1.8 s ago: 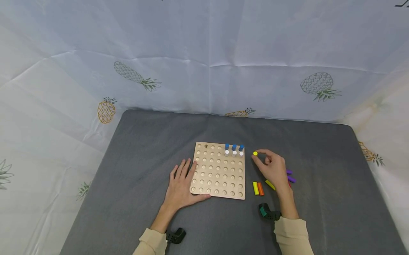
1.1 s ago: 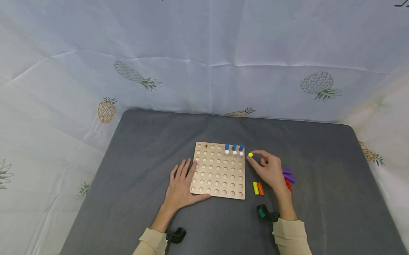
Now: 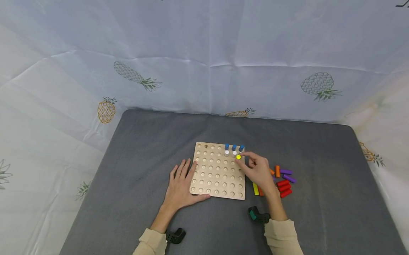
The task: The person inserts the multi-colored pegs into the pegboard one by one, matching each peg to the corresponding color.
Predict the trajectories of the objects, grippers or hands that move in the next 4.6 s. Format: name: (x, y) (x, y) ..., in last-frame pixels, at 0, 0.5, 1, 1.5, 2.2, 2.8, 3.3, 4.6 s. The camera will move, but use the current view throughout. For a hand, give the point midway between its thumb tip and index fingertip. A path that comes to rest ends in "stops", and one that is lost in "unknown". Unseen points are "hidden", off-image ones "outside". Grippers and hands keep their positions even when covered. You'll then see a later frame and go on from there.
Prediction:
yellow peg: (238, 157) (234, 157) (227, 158) stops
right hand: (237, 160) (233, 160) (226, 161) (225, 161) (224, 162) (224, 162) (225, 162) (242, 174)

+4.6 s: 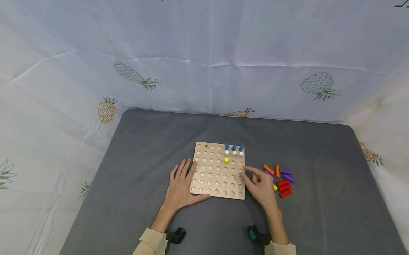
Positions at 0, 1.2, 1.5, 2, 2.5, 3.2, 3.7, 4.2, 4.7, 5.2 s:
yellow peg: hidden (255, 185) (254, 186) (254, 187) (253, 185) (249, 177) (247, 174) (244, 168) (239, 161) (235, 159)
right hand: (242, 174) (255, 187) (253, 187) (252, 188) (251, 185) (248, 180) (246, 177) (243, 171) (238, 163) (234, 161)

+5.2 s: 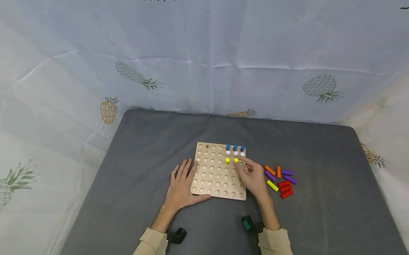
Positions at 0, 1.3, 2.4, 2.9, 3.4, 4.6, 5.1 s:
right hand: (235, 162) (233, 164) (235, 165) (241, 167) (247, 173) (268, 185) (269, 186)

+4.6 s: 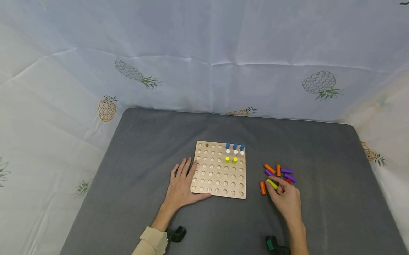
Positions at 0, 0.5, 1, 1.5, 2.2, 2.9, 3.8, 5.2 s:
yellow peg: (272, 184) (272, 184) (271, 183) (271, 180) (268, 174) (258, 164) (247, 159) (243, 160)
right hand: (268, 182) (269, 184) (269, 183) (269, 180) (267, 175) (257, 166) (247, 160) (242, 162)

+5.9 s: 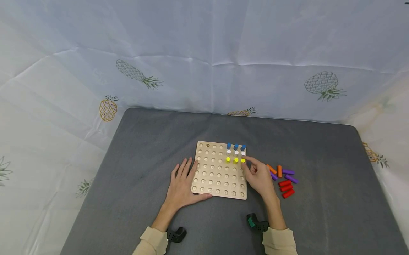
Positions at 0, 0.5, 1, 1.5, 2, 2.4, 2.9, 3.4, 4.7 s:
orange peg: (264, 188) (264, 188) (264, 188) (264, 188) (264, 188) (264, 188) (266, 188) (267, 189) (262, 177)
right hand: (242, 162) (243, 163) (245, 164) (253, 170) (258, 180) (261, 185) (263, 187) (264, 187) (261, 179)

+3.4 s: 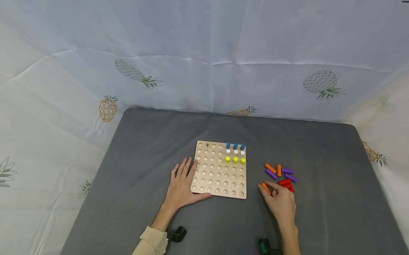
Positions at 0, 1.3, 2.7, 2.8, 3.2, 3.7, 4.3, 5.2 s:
orange peg: (266, 188) (261, 176) (247, 168) (246, 168) (243, 166) (235, 164) (230, 164) (228, 164)
right hand: (263, 186) (261, 178) (245, 169) (244, 169) (241, 168) (234, 166) (228, 166) (225, 166)

